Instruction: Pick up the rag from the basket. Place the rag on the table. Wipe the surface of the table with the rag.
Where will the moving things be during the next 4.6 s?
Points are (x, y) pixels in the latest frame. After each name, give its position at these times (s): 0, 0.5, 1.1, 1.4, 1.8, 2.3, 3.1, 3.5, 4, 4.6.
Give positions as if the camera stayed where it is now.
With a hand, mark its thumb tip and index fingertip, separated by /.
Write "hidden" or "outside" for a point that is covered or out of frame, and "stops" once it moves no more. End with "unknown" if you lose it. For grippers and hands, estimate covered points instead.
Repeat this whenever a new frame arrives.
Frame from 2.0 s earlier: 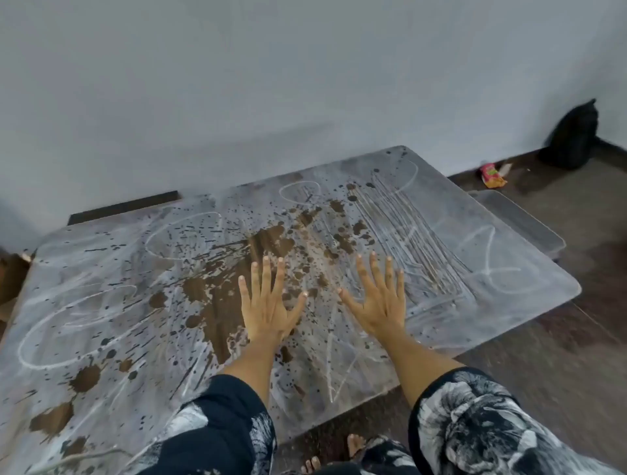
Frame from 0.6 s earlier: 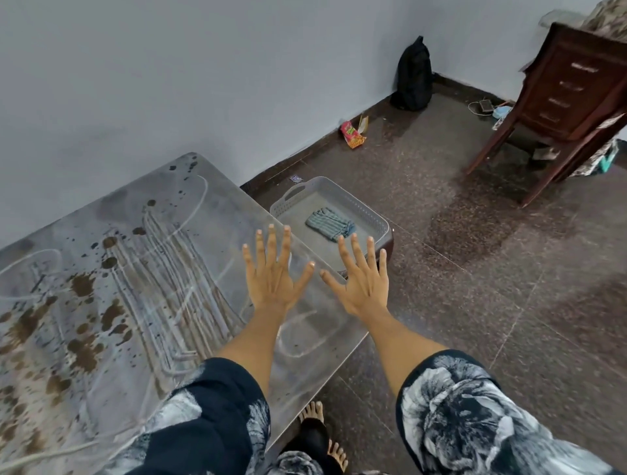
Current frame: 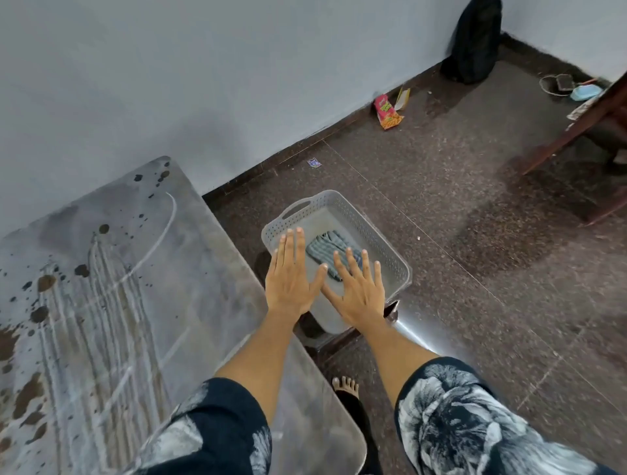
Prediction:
blue-grey striped rag: (331, 251) (329, 246) (326, 243) (271, 208) (74, 367) outside outside outside outside outside
left hand: (324, 262)/(297, 227) (327, 252)/(313, 251) (319, 234)/(313, 243) (255, 190)/(247, 202) (28, 372)/(36, 388) outside outside outside outside unknown
right hand: (321, 280)/(338, 248) (336, 255)/(341, 240) (323, 236)/(329, 239) (263, 194)/(266, 204) (68, 348)/(77, 356) outside outside outside outside outside

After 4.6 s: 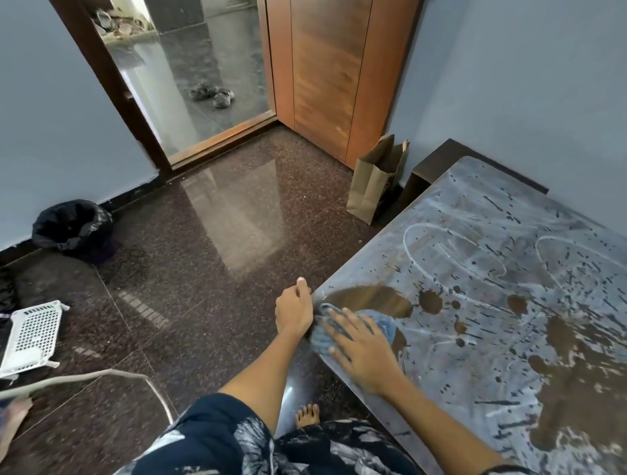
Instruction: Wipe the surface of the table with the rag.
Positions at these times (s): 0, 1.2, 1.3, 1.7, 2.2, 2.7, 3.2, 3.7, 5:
blue-grey striped rag: (353, 331) (331, 320) (342, 333) (356, 297) (392, 295) (369, 322) (336, 322) (389, 301) (438, 308)
left hand: (300, 277)/(312, 297) (275, 267)/(311, 294) (277, 266)/(311, 294) (281, 266)/(314, 294) (284, 267)/(316, 295) (286, 264)/(319, 295) (281, 254)/(317, 297) (286, 262)/(318, 297) (321, 282)/(325, 284)
right hand: (331, 343)/(326, 320) (310, 334)/(307, 318) (325, 350)/(317, 331) (331, 294)/(333, 273) (370, 291)/(370, 271) (354, 329)/(345, 310) (305, 338)/(301, 327) (362, 294)/(368, 270) (424, 314)/(422, 290)

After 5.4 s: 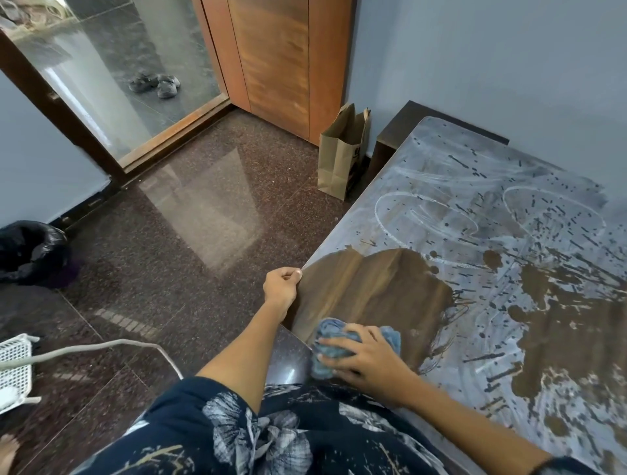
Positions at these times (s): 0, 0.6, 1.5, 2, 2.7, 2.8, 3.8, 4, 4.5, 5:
blue-grey striped rag: (353, 348) (339, 325) (345, 285) (338, 287) (356, 263) (369, 240) (386, 294) (400, 242) (393, 241) (372, 242)
left hand: (298, 271)/(303, 272) (296, 271)/(300, 272) (268, 256)/(300, 274) (280, 260)/(298, 274) (284, 261)/(297, 272) (284, 262)/(296, 273) (333, 257)/(322, 249) (338, 243)/(326, 236) (315, 210)/(326, 222) (319, 202)/(335, 218)
right hand: (332, 372)/(318, 363) (314, 339)/(305, 333) (330, 303)/(318, 289) (317, 308)/(307, 295) (340, 270)/(331, 258) (347, 239)/(343, 224) (367, 295)/(351, 283) (383, 229)/(379, 217) (380, 232)/(372, 230) (358, 242)/(353, 236)

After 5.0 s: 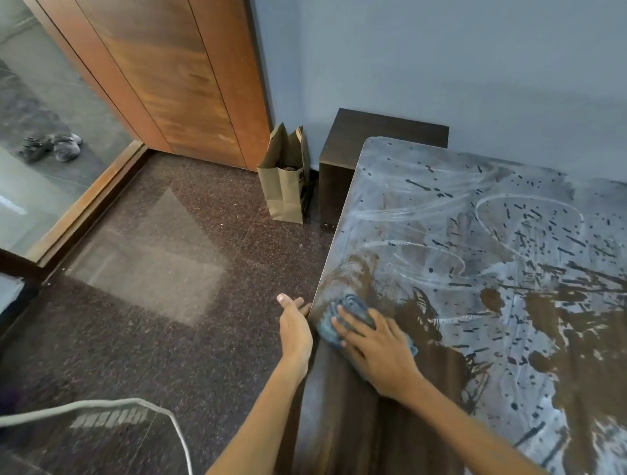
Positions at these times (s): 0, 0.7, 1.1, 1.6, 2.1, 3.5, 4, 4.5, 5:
blue-grey striped rag: (359, 329) (388, 282) (357, 304) (348, 269) (356, 248) (374, 310) (366, 254) (337, 354) (379, 282)
left hand: (280, 295)/(305, 298) (288, 284)/(314, 288) (291, 273)/(314, 275) (280, 271)/(311, 272) (273, 272)/(314, 273) (315, 242)/(340, 252) (326, 237)/(321, 260) (310, 298)/(324, 316) (306, 299)/(328, 315)
right hand: (343, 338)/(334, 323) (374, 287)/(379, 264) (339, 322)/(336, 295) (332, 280)/(330, 255) (336, 256)/(338, 233) (362, 330)/(348, 303) (348, 256)/(352, 236) (327, 385)/(316, 352) (362, 289)/(368, 265)

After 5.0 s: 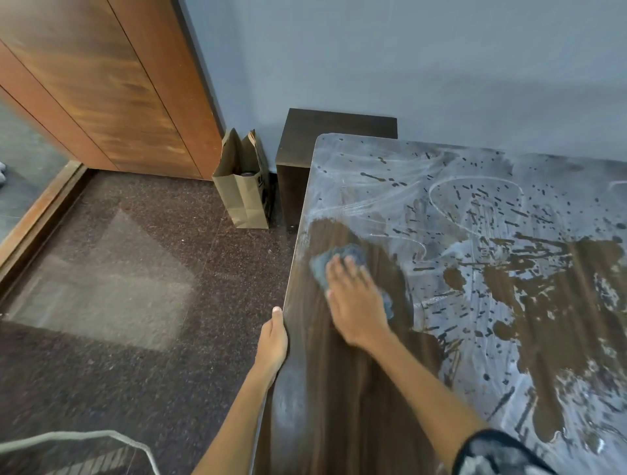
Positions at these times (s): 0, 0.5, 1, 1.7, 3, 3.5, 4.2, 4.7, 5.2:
blue-grey striped rag: (347, 277) (394, 223) (358, 222) (340, 179) (359, 174) (361, 153) (336, 137) (331, 153) (330, 152)
left hand: (276, 306)/(301, 319) (287, 270)/(302, 283) (287, 257)/(300, 273) (294, 230)/(300, 247) (304, 199)/(309, 217) (303, 189)/(312, 206) (302, 186)/(309, 203) stops
right hand: (331, 287)/(335, 261) (376, 221)/(387, 202) (349, 226)/(349, 206) (327, 185)/(330, 167) (358, 172)/(356, 160) (352, 152)/(352, 143) (328, 140)/(333, 127) (324, 161)/(324, 148) (320, 161)/(321, 146)

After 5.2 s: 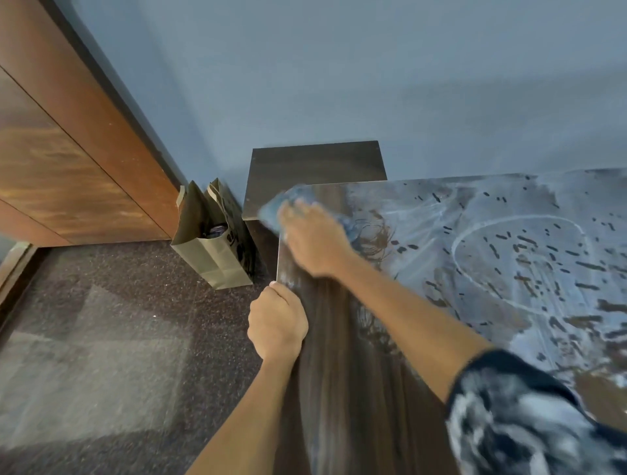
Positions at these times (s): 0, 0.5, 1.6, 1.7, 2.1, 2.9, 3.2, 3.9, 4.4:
blue-grey striped rag: (302, 215) (327, 221) (415, 189) (355, 221) (431, 223) (412, 366) (405, 274) (395, 389) (377, 377)
left hand: (271, 278)/(281, 296) (271, 279)/(281, 296) (271, 278)/(279, 297) (271, 278)/(278, 296) (269, 279)/(278, 297) (295, 332)/(282, 306) (302, 364)/(284, 333) (310, 388)/(287, 350) (310, 426)/(291, 394)
right hand: (290, 231)/(289, 209) (319, 239)/(318, 213) (397, 192)/(401, 168) (350, 242)/(339, 217) (418, 231)/(414, 205) (428, 398)/(397, 363) (396, 289)/(386, 253) (409, 434)/(376, 391) (366, 410)/(339, 370)

